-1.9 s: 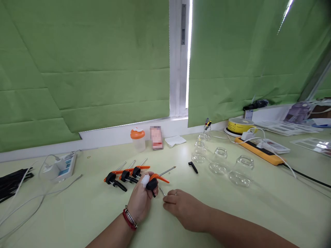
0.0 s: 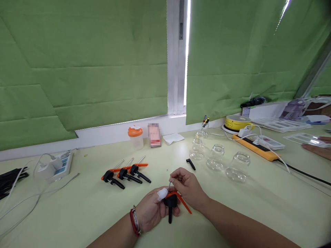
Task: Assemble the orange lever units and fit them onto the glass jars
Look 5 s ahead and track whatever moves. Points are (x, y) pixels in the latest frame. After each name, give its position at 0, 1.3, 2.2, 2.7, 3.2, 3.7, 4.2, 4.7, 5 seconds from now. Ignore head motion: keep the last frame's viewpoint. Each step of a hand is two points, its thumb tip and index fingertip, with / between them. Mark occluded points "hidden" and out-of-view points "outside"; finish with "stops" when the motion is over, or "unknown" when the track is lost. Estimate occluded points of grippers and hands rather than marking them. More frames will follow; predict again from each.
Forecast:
orange lever unit with black cap: (171, 200) (167, 196) (158, 185) (154, 181) (151, 178) (151, 180) (152, 181) stops
black plastic spout piece: (191, 164) (191, 164) (189, 164) (189, 164) (173, 182) (171, 184) (170, 187) stops
left hand: (168, 187)/(178, 192) (166, 185)/(173, 184) (166, 188)/(165, 184) (159, 180)/(159, 176) (156, 176)/(156, 174) (161, 185)/(157, 177) (161, 186)/(157, 178) (163, 187)/(157, 177) (164, 188)/(159, 178)
right hand: (170, 179)/(172, 178) (169, 203)/(162, 196) (180, 168)/(179, 159) (193, 166)/(188, 161) (178, 184)/(170, 179) (176, 187)/(167, 185) (174, 189)/(166, 189) stops

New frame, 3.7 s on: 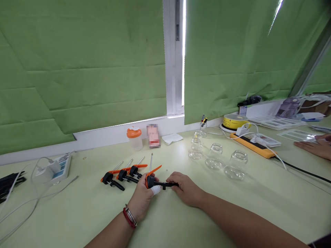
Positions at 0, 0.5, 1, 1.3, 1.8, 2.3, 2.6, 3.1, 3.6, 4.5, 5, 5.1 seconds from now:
orange lever unit with black cap: (151, 181) (152, 182) (151, 183) (152, 183) (154, 180) (160, 178) (160, 180) (160, 179) (162, 183) (161, 182) (164, 190) (163, 188)
black plastic spout piece: (171, 185) (170, 187) (170, 186) (169, 187) (166, 190) (167, 202) (169, 210) stops
left hand: (161, 186)/(156, 177) (161, 186)/(156, 179) (162, 187)/(157, 178) (163, 188)/(158, 178) (166, 195)/(152, 169) unknown
right hand: (176, 187)/(167, 185) (174, 189)/(166, 189) (175, 189)/(167, 189) (174, 191)/(165, 189) (167, 194)/(158, 191) (165, 201)/(159, 199) (165, 202)/(163, 206) (165, 200)/(163, 205) (165, 199)/(161, 203) (166, 201)/(161, 205) (165, 201)/(161, 203) (165, 202)/(161, 202)

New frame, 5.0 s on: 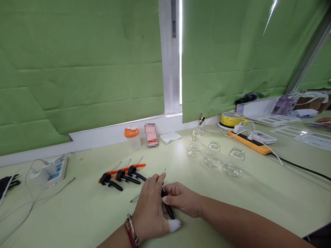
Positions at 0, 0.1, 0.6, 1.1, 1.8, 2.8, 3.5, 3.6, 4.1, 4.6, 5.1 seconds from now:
orange lever unit with black cap: (162, 189) (162, 188) (161, 188) (160, 189) (158, 199) (157, 199) (158, 200) stops
left hand: (175, 222)/(166, 174) (173, 220)/(166, 174) (171, 216)/(164, 175) (171, 215)/(162, 176) (158, 184)/(163, 183) (157, 185)/(163, 182) (159, 187)/(164, 189) (159, 188)/(163, 188) stops
right hand: (164, 200)/(160, 203) (164, 202)/(159, 202) (164, 206)/(158, 200) (164, 200)/(162, 200) (167, 169)/(165, 168) (167, 171)/(164, 171) (163, 191)/(159, 191) (162, 192)/(158, 192) (159, 195)/(159, 193) stops

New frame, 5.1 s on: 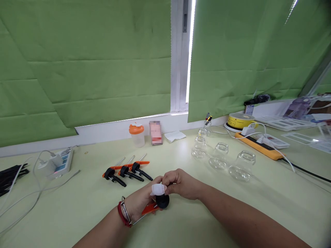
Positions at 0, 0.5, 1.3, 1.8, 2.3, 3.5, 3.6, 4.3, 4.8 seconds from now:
right hand: (164, 194)/(162, 193) (164, 194)/(162, 193) (164, 194)/(162, 194) (164, 193)/(162, 194) (164, 195)/(162, 194) (164, 199)/(163, 193) stops

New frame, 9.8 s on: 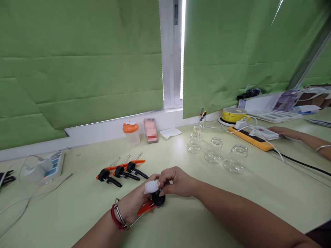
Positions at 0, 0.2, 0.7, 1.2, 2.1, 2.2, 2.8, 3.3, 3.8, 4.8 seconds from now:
orange lever unit with black cap: (158, 198) (158, 198) (158, 198) (158, 198) (151, 172) (152, 170) (155, 164) (148, 168) (145, 166) (161, 179)
black plastic spout piece: hidden hidden hidden hidden (145, 178) (151, 186) (163, 169) (157, 170) hidden hidden
orange lever unit with black cap: (104, 175) (104, 175) (104, 175) (104, 175) hidden hidden (98, 178) (106, 179) (110, 180) (136, 202)
orange lever unit with black cap: (119, 172) (119, 172) (119, 172) (119, 172) (119, 172) (119, 172) (119, 172) (119, 172) (121, 173) (143, 191)
orange lever unit with black cap: (131, 167) (131, 167) (131, 167) (131, 167) (131, 167) (131, 167) (131, 167) (131, 167) (129, 167) (148, 181)
left hand: (161, 183)/(165, 183) (161, 184)/(165, 183) (162, 184)/(165, 184) (161, 184)/(163, 186) (146, 177)/(154, 167) (157, 195)/(155, 169) (126, 161)/(120, 155) (115, 165)/(112, 163) (122, 166)/(121, 158) (147, 189)/(145, 179)
right hand: (161, 198)/(161, 189) (161, 198)/(161, 189) (162, 199)/(161, 190) (161, 198)/(161, 189) (163, 170)/(162, 184) (160, 174)/(158, 193) (165, 172)/(167, 174) (158, 172)/(158, 171) (140, 183)/(137, 166) (165, 203)/(154, 186)

